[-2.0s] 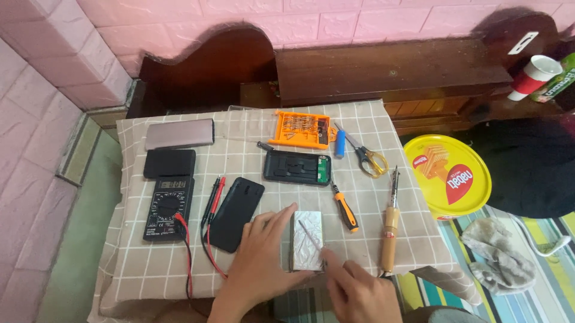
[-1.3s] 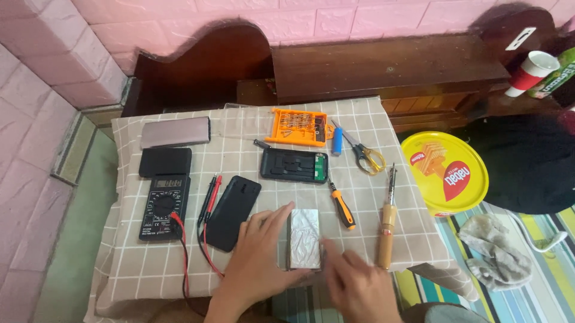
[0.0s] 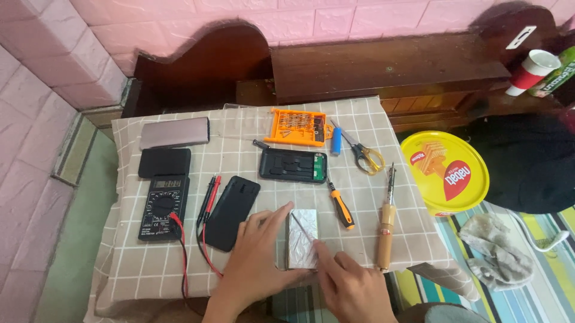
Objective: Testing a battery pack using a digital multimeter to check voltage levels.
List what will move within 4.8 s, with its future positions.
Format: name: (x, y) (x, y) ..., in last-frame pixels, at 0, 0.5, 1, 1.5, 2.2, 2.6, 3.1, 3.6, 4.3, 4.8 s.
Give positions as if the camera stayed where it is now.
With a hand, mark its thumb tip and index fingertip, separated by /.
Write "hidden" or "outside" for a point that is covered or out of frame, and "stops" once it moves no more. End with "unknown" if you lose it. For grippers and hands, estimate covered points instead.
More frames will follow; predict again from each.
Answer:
thin screwdriver with dark blue handle: (314, 241) (312, 240) (314, 239) (313, 239) (315, 239) (322, 238) (323, 237) (321, 244) (326, 238) (315, 248)
right hand: (320, 267)/(316, 242) (318, 267)/(315, 242) (319, 264)/(316, 238) (321, 265)/(317, 238) (323, 265)/(319, 241) (327, 265)/(322, 241) (324, 268)/(318, 241) (329, 269)/(323, 244) (332, 268)/(326, 241) (322, 274)/(315, 246)

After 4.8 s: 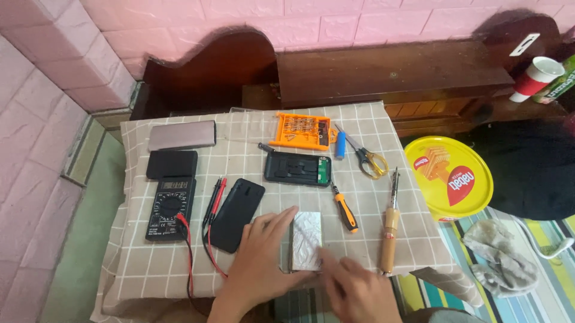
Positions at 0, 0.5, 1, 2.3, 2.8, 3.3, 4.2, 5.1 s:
thin screwdriver with dark blue handle: (318, 250) (324, 247) (328, 251) (332, 242) (317, 257) (329, 250) (322, 244) (328, 244)
right hand: (324, 277)/(317, 249) (330, 273)/(324, 248) (334, 277)/(326, 249) (333, 274)/(327, 249) (332, 279)/(325, 252) (335, 274)/(331, 249) (326, 271)/(321, 245) (330, 273)/(325, 246)

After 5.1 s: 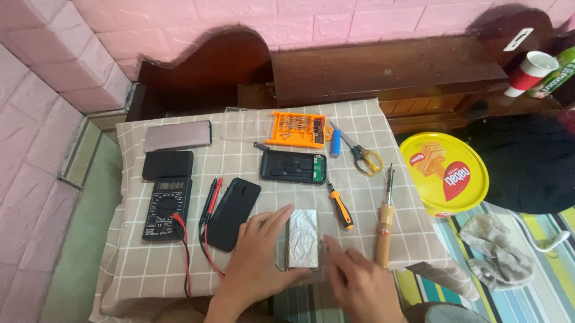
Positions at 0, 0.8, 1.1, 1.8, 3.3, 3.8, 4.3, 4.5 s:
thin screwdriver with dark blue handle: (323, 240) (319, 251) (326, 244) (327, 251) (331, 244) (319, 250) (330, 250) (331, 243)
right hand: (326, 269)/(321, 242) (328, 273)/(324, 247) (329, 271)/(326, 244) (335, 273)/(330, 245) (330, 274)/(324, 248) (327, 273)/(323, 247) (336, 266)/(330, 241) (337, 265)/(331, 242)

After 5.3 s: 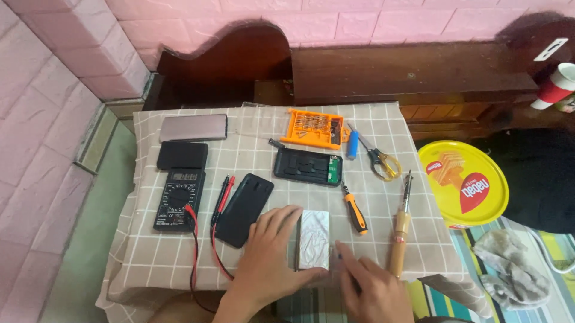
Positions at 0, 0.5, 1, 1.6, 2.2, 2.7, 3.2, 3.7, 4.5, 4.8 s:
thin screwdriver with dark blue handle: (337, 249) (320, 256) (336, 246) (346, 250) (339, 253) (324, 257) (323, 265) (343, 255) (323, 265) (325, 265)
right hand: (336, 274)/(333, 247) (330, 279)/(327, 262) (339, 272)/(336, 246) (348, 274)/(346, 245) (338, 282)/(334, 252) (331, 280)/(329, 255) (338, 291)/(328, 257) (343, 284)/(338, 255) (338, 285)/(331, 258) (338, 285)/(332, 257)

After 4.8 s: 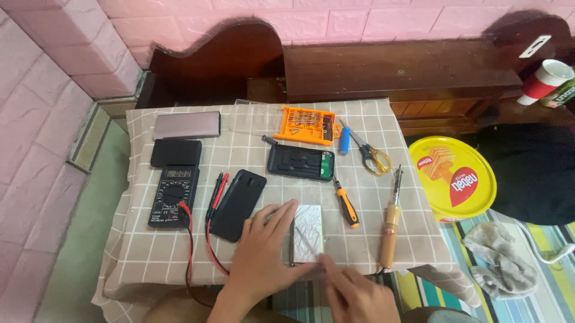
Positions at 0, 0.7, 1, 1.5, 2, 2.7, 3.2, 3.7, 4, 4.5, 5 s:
thin screwdriver with dark blue handle: (319, 257) (335, 249) (334, 249) (337, 243) (322, 259) (336, 250) (328, 255) (320, 255) (319, 253) (318, 259) (336, 248)
right hand: (332, 276)/(326, 249) (337, 272)/(333, 244) (337, 270)/(334, 245) (339, 265)/(337, 238) (334, 280)/(328, 250) (338, 281)/(330, 249) (332, 280)/(325, 250) (329, 280)/(323, 249) (328, 279)/(323, 248) (332, 281)/(327, 251) (338, 276)/(331, 245)

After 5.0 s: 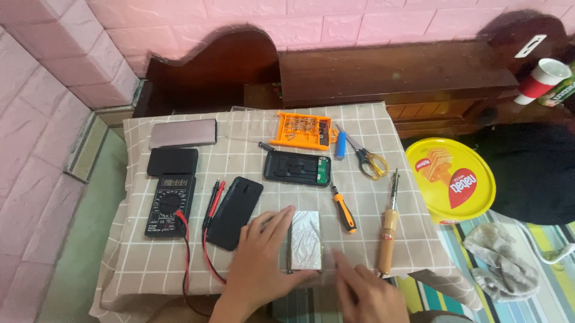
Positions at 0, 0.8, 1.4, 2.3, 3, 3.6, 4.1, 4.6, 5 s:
thin screwdriver with dark blue handle: (333, 255) (332, 258) (334, 256) (332, 254) (329, 266) (326, 269) (326, 265) (335, 260) (337, 265)
left hand: (316, 273)/(293, 208) (315, 271)/(293, 208) (316, 273)/(293, 208) (316, 270)/(294, 209) (317, 272)/(294, 208) (317, 272)/(293, 209) (316, 271)/(303, 215) (316, 272)/(304, 230) (314, 272)/(302, 231)

